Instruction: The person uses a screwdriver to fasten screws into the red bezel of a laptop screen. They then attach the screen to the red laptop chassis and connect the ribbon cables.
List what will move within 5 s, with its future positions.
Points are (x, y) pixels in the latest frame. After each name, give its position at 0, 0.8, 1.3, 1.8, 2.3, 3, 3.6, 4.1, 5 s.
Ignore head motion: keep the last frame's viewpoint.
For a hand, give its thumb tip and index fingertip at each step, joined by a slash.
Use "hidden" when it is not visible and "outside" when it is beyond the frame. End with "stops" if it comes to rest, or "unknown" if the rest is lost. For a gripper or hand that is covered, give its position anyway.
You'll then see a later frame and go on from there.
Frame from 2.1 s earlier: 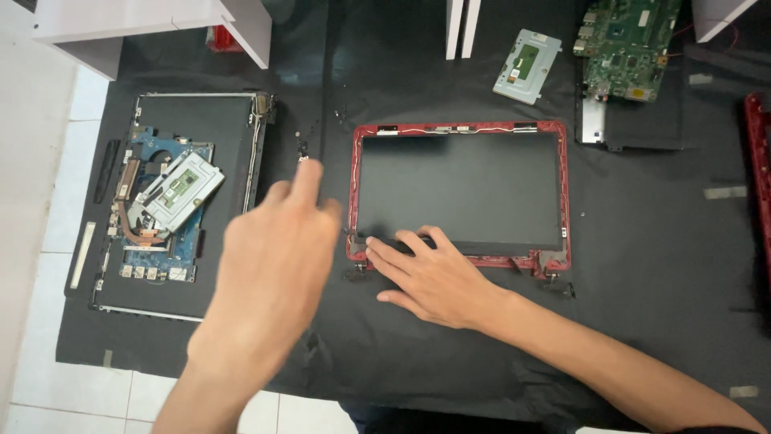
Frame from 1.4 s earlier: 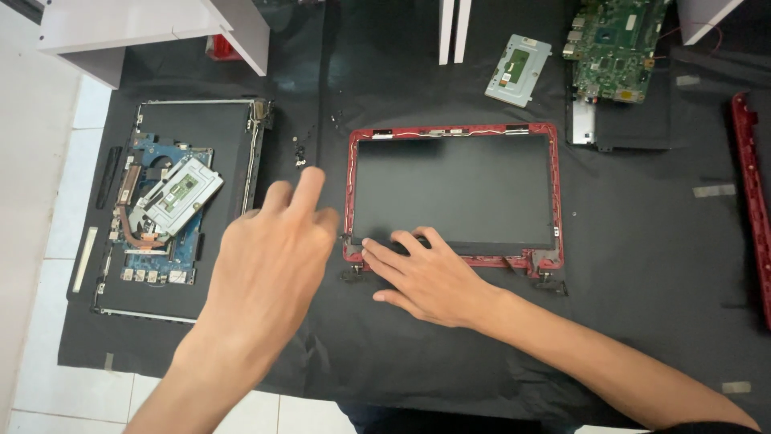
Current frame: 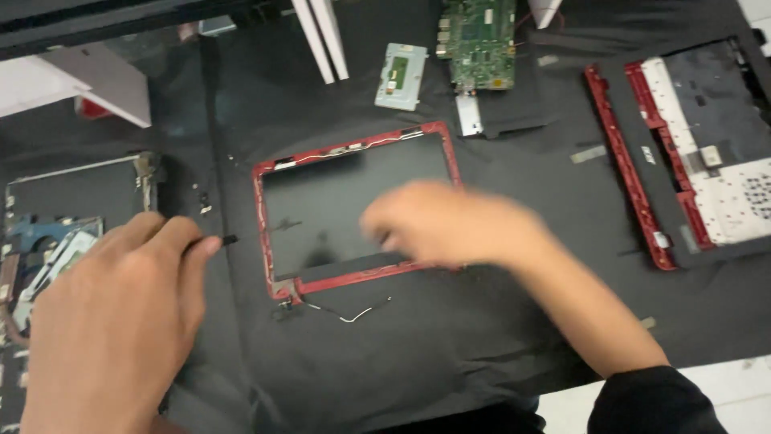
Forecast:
black-handled screwdriver: (231, 239) (409, 198) (320, 194) (270, 205) (223, 228) (188, 304) (193, 300) (198, 301) (216, 304)
tiny screw: hidden hidden (408, 191) (380, 192) (351, 209) hidden hidden hidden hidden
left hand: (205, 247)/(184, 256) (396, 194)/(382, 194) (291, 188)/(281, 185) (240, 199)/(233, 201) (191, 224)/(183, 224) (172, 305)/(158, 312) (179, 299)/(165, 311) (190, 296)/(171, 315) (202, 311)/(182, 322)
right hand: (395, 248)/(391, 238) (487, 177)/(472, 170) (429, 199)/(421, 191) (390, 200)/(390, 189) (360, 214)/(358, 205) (312, 316)/(285, 282) (313, 315)/(285, 282) (312, 316)/(283, 281) (303, 289)/(302, 281)

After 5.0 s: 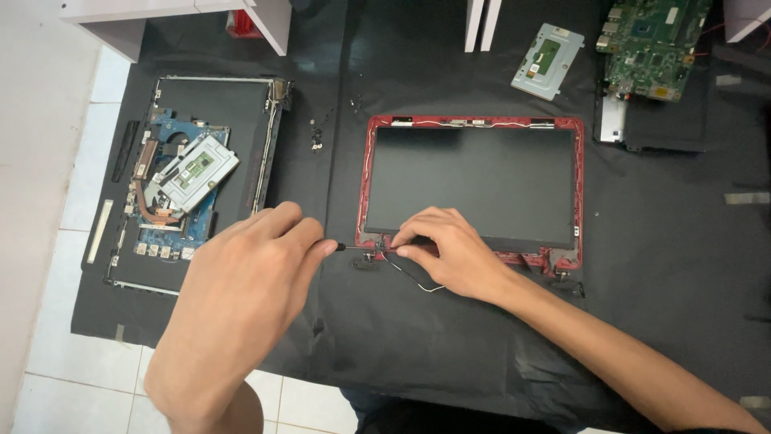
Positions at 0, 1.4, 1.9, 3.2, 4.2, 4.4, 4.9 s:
black-handled screwdriver: (341, 247) (338, 246) (322, 239) (332, 231) (351, 247) (342, 248) (392, 206)
left hand: (329, 250)/(308, 254) (326, 250)/(311, 246) (312, 237)/(295, 245) (309, 270)/(331, 236) (305, 271)/(325, 244) (305, 270)/(315, 252) (374, 216)/(359, 216)
right hand: (400, 254)/(400, 247) (396, 263)/(403, 254) (396, 269)/(393, 244) (395, 268)/(384, 242) (394, 273)/(383, 243) (394, 274)/(385, 245) (530, 200)/(500, 184)

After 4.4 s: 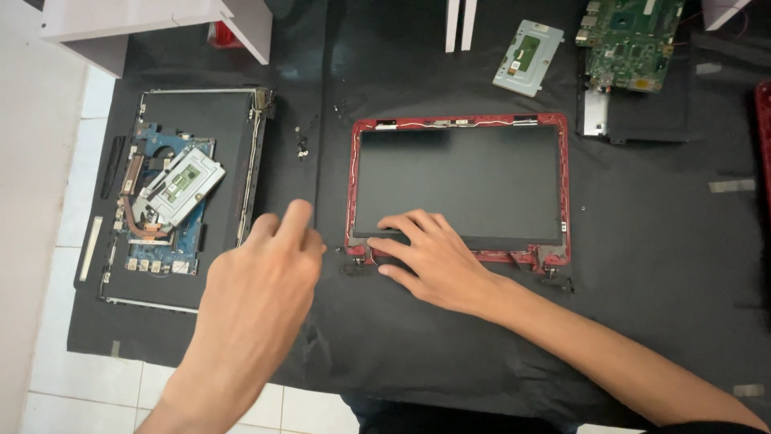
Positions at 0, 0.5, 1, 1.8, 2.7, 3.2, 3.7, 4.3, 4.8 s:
black-handled screwdriver: (328, 248) (373, 205) (558, 195) (509, 185) (390, 169) (383, 185) (337, 243) (331, 237) (350, 245)
tiny screw: hidden hidden hidden hidden (481, 182) (468, 199) hidden hidden hidden
left hand: (291, 272)/(301, 253) (355, 215)/(340, 216) (547, 195)/(528, 190) (494, 180)/(478, 174) (362, 162)/(354, 159) (365, 187)/(353, 170) (326, 250)/(315, 243) (324, 239)/(305, 244) (307, 280)/(324, 245)
right hand: (383, 273)/(373, 244) (513, 194)/(483, 179) (608, 127)/(589, 115) (586, 135)/(570, 123) (490, 193)/(488, 185) (474, 209)/(473, 201) (420, 262)/(400, 221) (422, 271)/(396, 231) (421, 271)/(394, 229)

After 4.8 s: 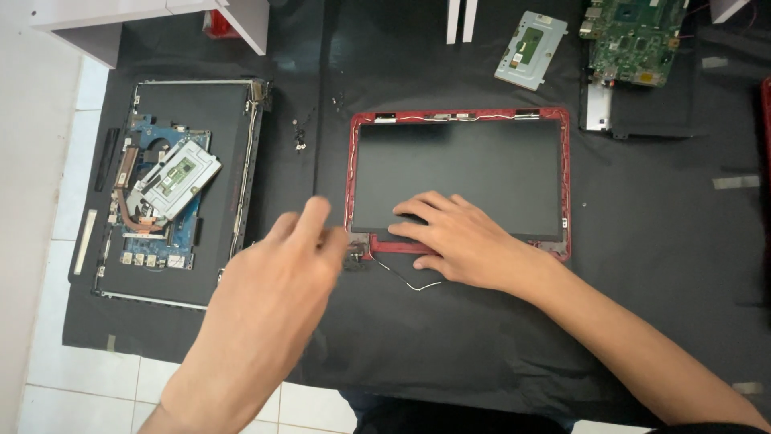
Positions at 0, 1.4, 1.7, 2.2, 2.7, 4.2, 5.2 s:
black-handled screwdriver: (348, 247) (331, 253) (335, 253) (339, 251) (338, 246) (279, 148) (277, 134)
left hand: (304, 283)/(321, 247) (332, 269)/(293, 270) (339, 269)/(302, 269) (323, 274)/(310, 268) (300, 281)/(317, 251) (262, 161)/(255, 162) (254, 149)/(259, 158)
right hand: (420, 273)/(393, 230) (419, 276)/(392, 236) (418, 277)/(392, 236) (424, 275)/(396, 234) (463, 239)/(440, 215) (564, 187)/(575, 182) (425, 136)/(422, 109)

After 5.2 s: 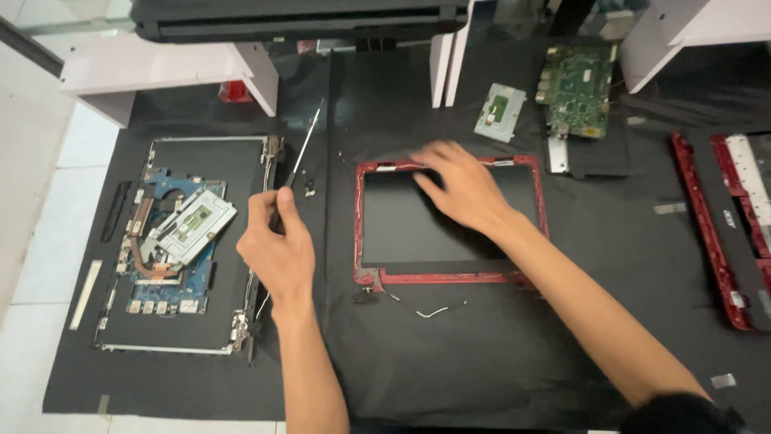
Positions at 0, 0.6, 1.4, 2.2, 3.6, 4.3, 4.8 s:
black-handled screwdriver: (290, 178) (343, 284) (369, 272) stops
black Acer screen bezel: (741, 217) (741, 217) (741, 217) (741, 217) outside (685, 213) (515, 208)
left hand: (282, 190)/(281, 198) (345, 296)/(336, 317) (407, 276)/(386, 253) (490, 225)/(480, 180) (510, 231)/(501, 192) (458, 207)/(463, 202) (380, 208)/(388, 200)
right hand: (420, 182)/(416, 160) (520, 263)/(511, 226) (554, 254)/(562, 218) (584, 237)/(586, 216) outside (590, 307)/(604, 274) (541, 270)/(549, 242)

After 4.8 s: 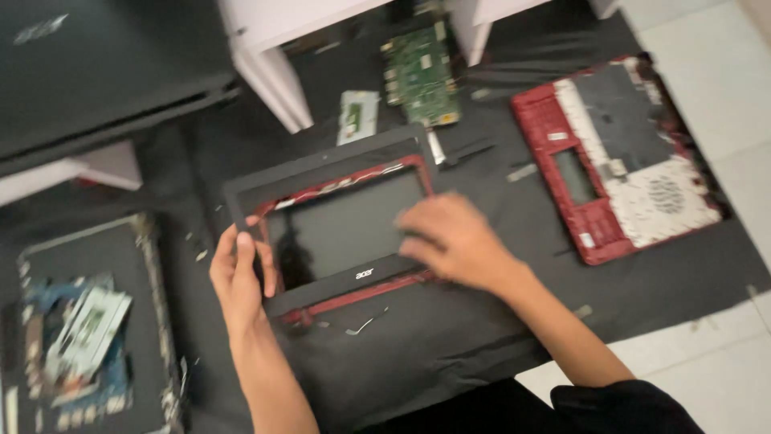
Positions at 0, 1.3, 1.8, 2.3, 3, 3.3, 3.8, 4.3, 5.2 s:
black Acer screen bezel: (337, 219) (346, 223) (346, 220) (343, 210) (341, 207) (341, 211) (339, 217) (351, 215) (354, 218)
left hand: (245, 234)/(255, 220) (266, 233)/(252, 226) (257, 227)/(239, 214) (259, 203)/(244, 188) (259, 196)/(247, 184) (261, 208)/(250, 198) (274, 235)/(252, 213) (424, 290)/(420, 269) (430, 294)/(435, 278)
right hand: (407, 250)/(405, 223) (428, 217)/(428, 185) (428, 217)/(428, 192) (425, 217)/(422, 198) (434, 278)/(419, 272) (434, 278)/(427, 275) (443, 277)/(432, 276) (442, 271)/(435, 247) (444, 260)/(439, 242)

